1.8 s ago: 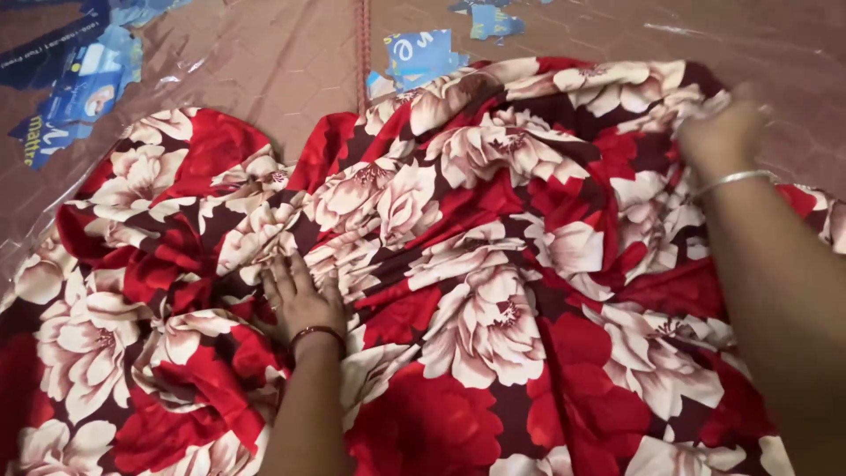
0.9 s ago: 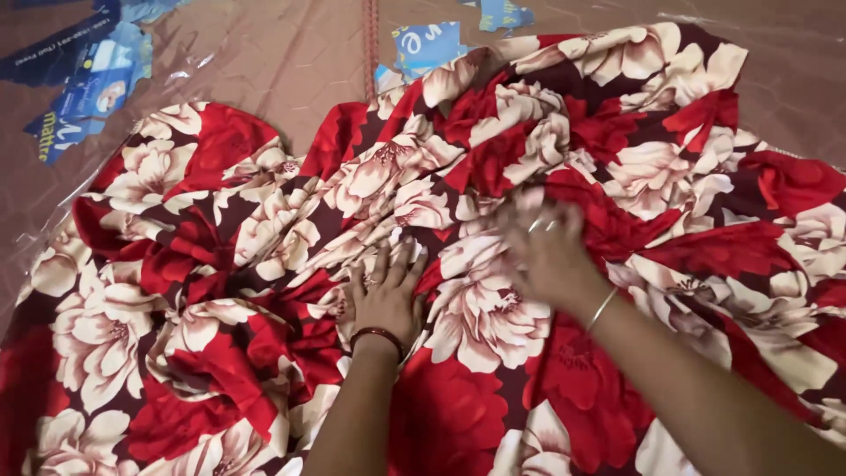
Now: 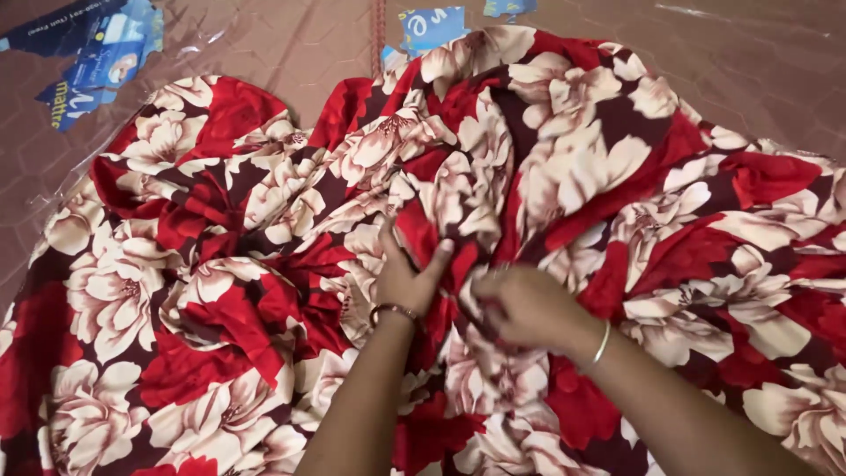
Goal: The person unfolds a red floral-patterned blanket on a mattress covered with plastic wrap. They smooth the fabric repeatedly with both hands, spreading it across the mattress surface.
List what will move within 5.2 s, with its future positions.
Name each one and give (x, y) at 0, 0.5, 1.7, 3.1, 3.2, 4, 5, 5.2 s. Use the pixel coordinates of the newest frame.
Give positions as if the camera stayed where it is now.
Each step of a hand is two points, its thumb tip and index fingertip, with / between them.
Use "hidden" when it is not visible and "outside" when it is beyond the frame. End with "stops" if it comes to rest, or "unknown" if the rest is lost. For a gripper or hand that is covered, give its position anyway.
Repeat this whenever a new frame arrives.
red floral blanket: (443, 278) (438, 275) (444, 283) (480, 324) (466, 324) (463, 354) (482, 355) (474, 346)
left hand: (441, 249)/(393, 226) (369, 283)/(361, 253) (378, 262)/(318, 228) (387, 378)/(369, 325) (393, 384)/(370, 330) (418, 429)/(385, 371) (432, 385)/(396, 332) (436, 358)/(398, 310)
right hand: (499, 297)/(497, 295) (542, 214)/(524, 192) (554, 180)/(561, 169) (665, 278)/(675, 242) (602, 308)/(604, 271) (544, 392)/(565, 341) (641, 364)/(677, 320) (640, 324)/(667, 280)

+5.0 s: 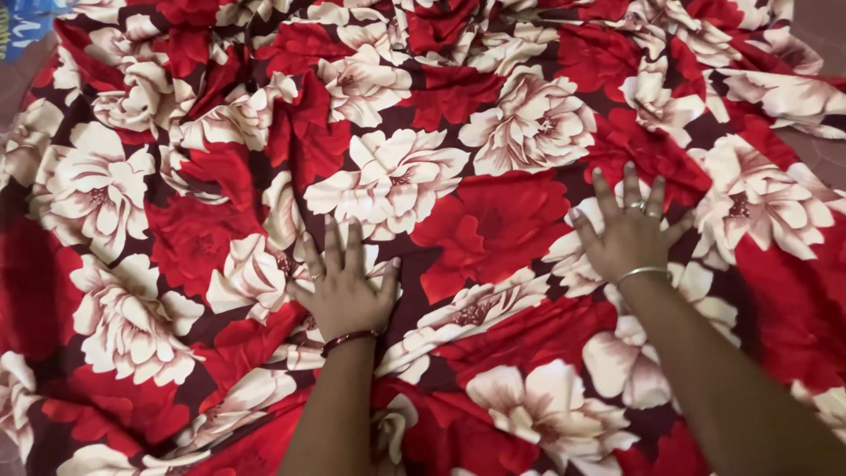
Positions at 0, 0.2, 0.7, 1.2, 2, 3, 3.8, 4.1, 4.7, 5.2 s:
red floral blanket: (436, 231) (428, 228) (441, 236) (473, 250) (415, 255) (355, 307) (356, 308) (356, 316) (321, 329) (314, 331)
left hand: (394, 265)/(352, 222) (394, 242)/(350, 204) (387, 265)/(339, 228) (304, 337)/(249, 310) outside (17, 441)/outside outside (41, 405)/(1, 405) outside (26, 433)/outside
right hand: (573, 213)/(598, 171) (568, 181)/(586, 142) (570, 235)/(591, 191) (606, 205)/(630, 175) (346, 353)/(338, 309) (253, 256)/(218, 211) (272, 228)/(252, 187) (247, 266)/(236, 225) (243, 232)/(229, 204) (251, 343)/(237, 268)

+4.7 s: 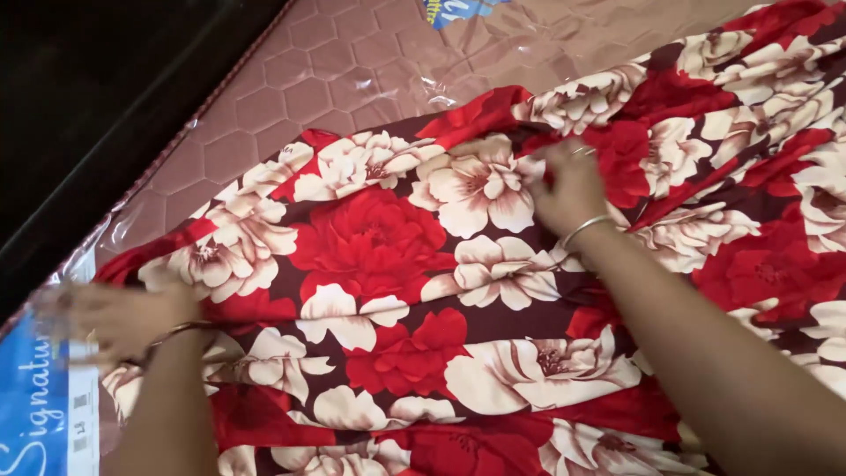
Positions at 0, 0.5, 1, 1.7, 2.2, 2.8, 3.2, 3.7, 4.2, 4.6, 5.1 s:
red floral blanket: (568, 297) (570, 297) (593, 327) (555, 314) (525, 315) (508, 319) (482, 341) (492, 349) (542, 343) (547, 333) (521, 320)
left hand: (160, 275)/(84, 288) (316, 254)/(273, 220) (301, 265)/(272, 247) (124, 305)/(68, 315) (258, 283)/(209, 257) (288, 313)/(246, 273) (277, 334)/(233, 296) (288, 348)/(243, 317) (361, 248)/(304, 202) (384, 206)/(371, 192) (277, 221)/(168, 190)
right hand: (532, 185)/(534, 158) (501, 277)/(517, 212) (503, 243)/(514, 199) (506, 254)/(512, 201) (502, 240)/(509, 195) (474, 210)/(474, 179) (452, 264)/(452, 261) (447, 230)/(451, 218) (517, 261)/(521, 252) (510, 249)/(518, 200) (506, 225)/(523, 176)

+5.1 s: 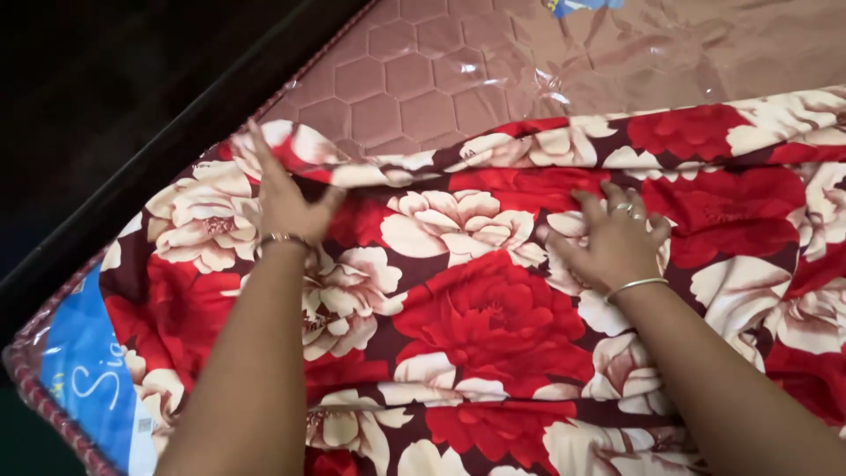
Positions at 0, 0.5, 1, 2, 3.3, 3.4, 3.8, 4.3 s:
red floral blanket: (542, 331) (521, 277) (510, 285) (561, 319) (500, 273) (499, 271) (485, 257) (471, 257)
left hand: (331, 178)/(244, 127) (319, 207)/(260, 172) (325, 198)/(277, 169) (465, 341)/(436, 275) (395, 238)/(356, 202) (392, 236)/(355, 200) (384, 235)/(354, 194) (380, 231)/(353, 188)
right hand: (551, 232)/(582, 187) (525, 163)/(557, 111) (539, 153)/(561, 109) (539, 301)/(562, 249) (501, 195)/(508, 157) (500, 192)/(507, 153) (519, 168)/(532, 144) (558, 120)/(567, 107)

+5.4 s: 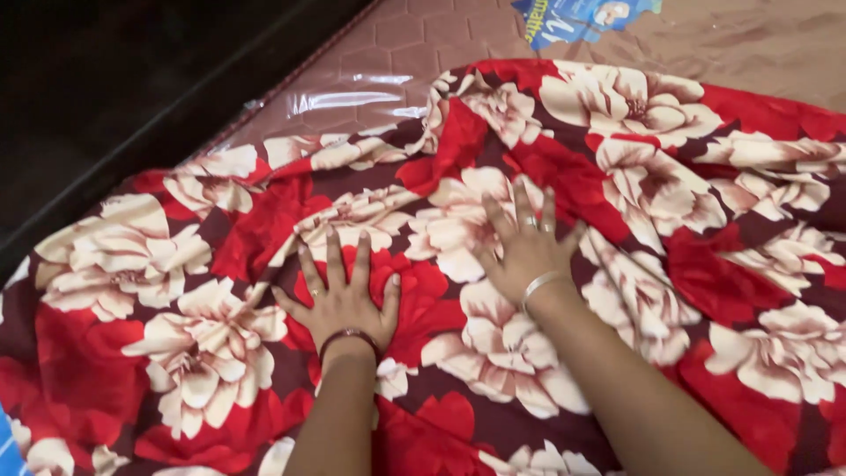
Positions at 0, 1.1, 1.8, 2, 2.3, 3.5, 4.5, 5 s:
red floral blanket: (496, 317) (653, 383) (728, 387) (748, 389) (742, 374) outside outside outside
left hand: (394, 278)/(363, 235) (579, 347)/(558, 284) (541, 311)/(512, 265) (645, 341)/(622, 280) (794, 407)/(761, 331) outside outside outside
right hand: (473, 250)/(490, 201) (702, 362)/(730, 310) outside outside outside outside outside outside

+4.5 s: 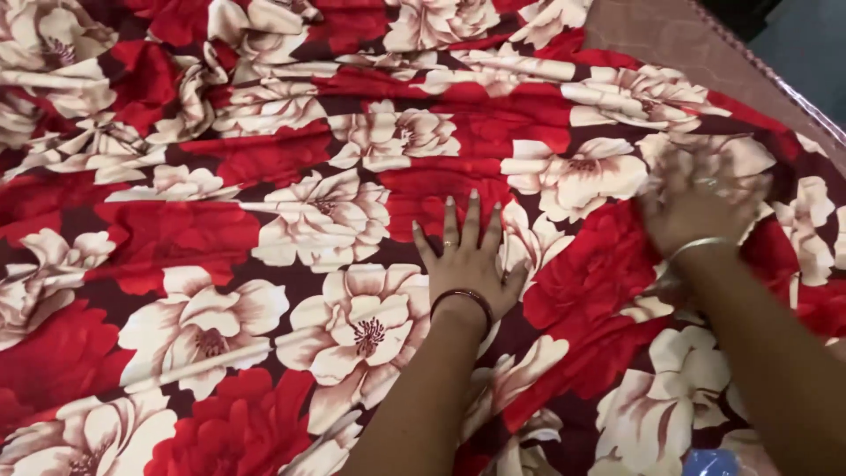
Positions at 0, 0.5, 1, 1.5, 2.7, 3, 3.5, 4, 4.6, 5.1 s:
red floral blanket: (357, 238) (372, 240) (390, 257) (381, 271) (427, 301) (412, 287) (427, 278) (421, 280) (404, 282) (297, 314)
left hand: (523, 264)/(496, 207) (525, 249)/(491, 198) (534, 249)/(495, 197) (593, 315)/(559, 245) outside (800, 443)/(808, 379) (822, 437)/(823, 376) (804, 416)/(803, 360) (581, 291)/(562, 233) (336, 272)/(291, 229)
right hand: (649, 193)/(672, 157) (650, 186)/(665, 147) (609, 247)/(623, 198) (766, 257)/(784, 238) unknown

